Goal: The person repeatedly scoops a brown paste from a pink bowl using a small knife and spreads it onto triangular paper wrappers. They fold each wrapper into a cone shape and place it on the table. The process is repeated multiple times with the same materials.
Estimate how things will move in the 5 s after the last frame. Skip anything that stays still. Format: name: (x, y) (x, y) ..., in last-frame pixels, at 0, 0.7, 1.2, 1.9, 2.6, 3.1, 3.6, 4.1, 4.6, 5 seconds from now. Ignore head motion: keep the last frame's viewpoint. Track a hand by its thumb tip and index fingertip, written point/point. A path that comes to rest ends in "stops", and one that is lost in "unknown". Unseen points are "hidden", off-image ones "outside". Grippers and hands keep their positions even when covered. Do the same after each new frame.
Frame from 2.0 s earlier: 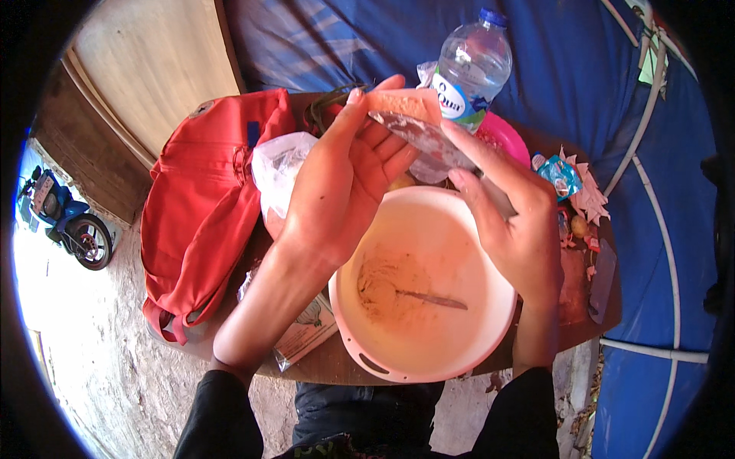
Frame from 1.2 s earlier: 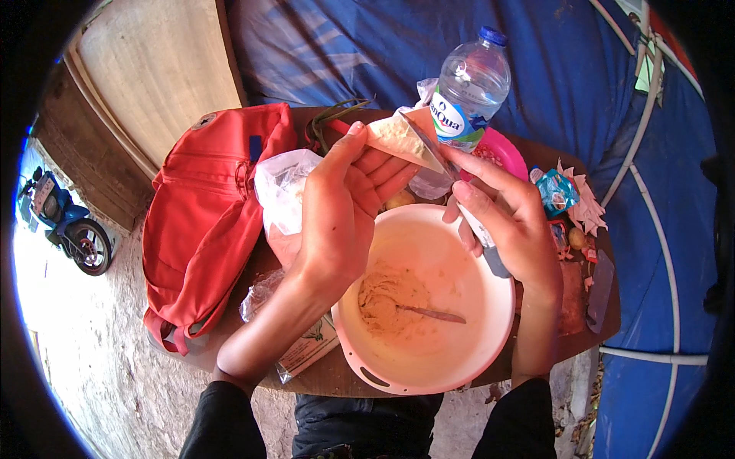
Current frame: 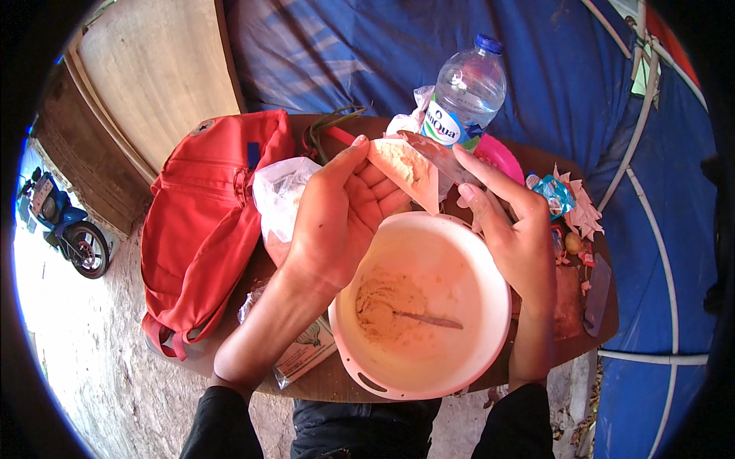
small knife with white and grey handle: (465, 181) (461, 192) (452, 202) (490, 190) (480, 193) (468, 179) (467, 185) (482, 196) (533, 263) (517, 278)
pale triangular wrapper: (410, 169) (398, 156) (397, 149) (392, 146) (404, 160) (411, 170) (414, 184) (414, 187) (397, 172) (420, 197)
left hand: (360, 140)/(399, 140) (349, 123)/(391, 120) (349, 127)/(388, 119) (338, 123)/(380, 116) (351, 122)/(397, 121) (365, 129)/(407, 128) (375, 134)/(419, 141) (373, 134)/(419, 143) (361, 122)/(394, 123) (395, 147)/(425, 152)
right hand: (467, 189)/(461, 149) (466, 202)/(458, 162) (466, 217)/(457, 183) (497, 207)/(489, 166) (489, 186)/(466, 160) (473, 188)/(460, 156) (475, 199)/(465, 162) (491, 210)/(479, 173) (529, 250)/(522, 252) (502, 234)/(510, 228)

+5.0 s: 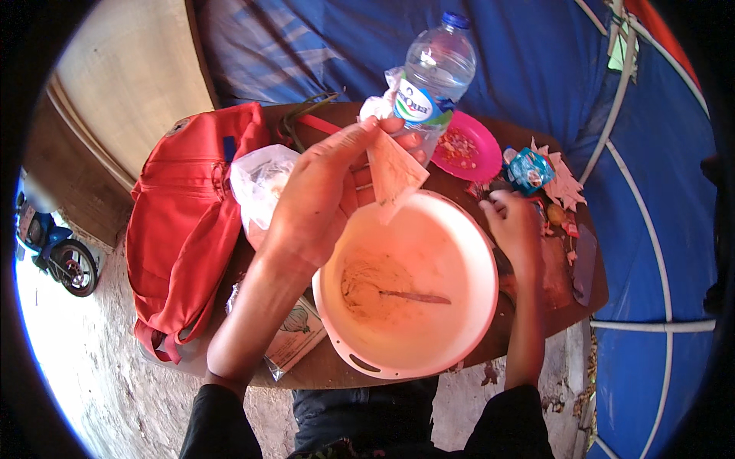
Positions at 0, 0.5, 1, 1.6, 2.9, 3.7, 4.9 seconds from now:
pale triangular wrapper: (395, 172) (394, 172) (408, 169) (414, 171) (414, 178) (406, 159) (399, 145)
left hand: (366, 124)/(397, 127) (357, 127)/(398, 124) (396, 142)/(409, 147) (394, 149)/(409, 148) (399, 180)/(415, 157) (385, 167)/(394, 143) (384, 154)/(387, 137)
right hand: (482, 208)/(490, 202) (425, 204)/(422, 189) (438, 178)/(440, 174) (432, 178)/(438, 174) (429, 194)/(432, 173) (510, 355)/(510, 336) (480, 409)/(468, 404)

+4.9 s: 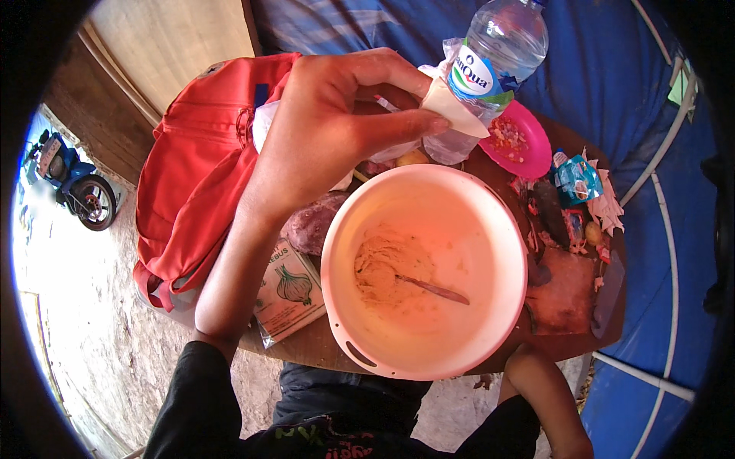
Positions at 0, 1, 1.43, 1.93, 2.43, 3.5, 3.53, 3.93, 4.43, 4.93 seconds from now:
pale triangular wrapper: (452, 111) (480, 149) (482, 151) (473, 148) (494, 148) (479, 137) (480, 135) (479, 145) (479, 120) (650, 136)
left hand: (432, 118)/(439, 100) (455, 150)/(463, 130) (464, 156)/(470, 138) (469, 147)/(476, 138) (455, 155)/(491, 137) (466, 147)/(474, 132) (467, 148)/(475, 132) (453, 153)/(464, 132) (469, 165)/(466, 152) (414, 142)/(427, 119)
right hand: (471, 437)/(462, 434) (491, 182)/(504, 155) (480, 177)/(489, 166) (473, 186)/(482, 174) (500, 168)/(516, 136) (492, 164)/(487, 124) (490, 163)/(486, 125) (488, 169)/(493, 141) (503, 142)/(501, 121) (660, 168)/(651, 148)

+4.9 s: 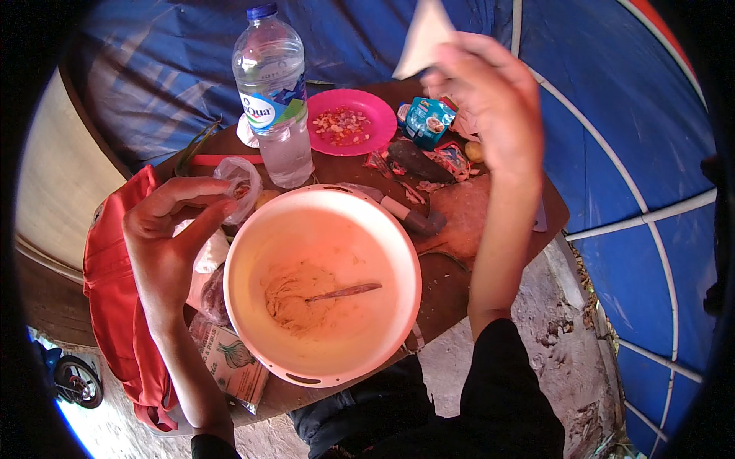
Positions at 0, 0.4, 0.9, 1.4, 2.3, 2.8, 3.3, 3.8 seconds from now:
pale triangular wrapper: (425, 40) (483, 117) (478, 120) hidden hidden hidden hidden hidden
left hand: (224, 205)/(220, 183) (217, 204)/(210, 181) (224, 204)/(212, 180) (219, 318)/(198, 293) (186, 452)/(173, 458) (310, 429)/(312, 427) (306, 446)/(310, 447) (263, 433)/(269, 434)
right hand: (453, 59)/(439, 48) (487, 100)/(490, 104) (494, 200)/(491, 194) (429, 271)/(426, 268) (420, 278)/(422, 275) (419, 294)/(419, 286) (413, 306)/(422, 295) (413, 310)/(420, 298)

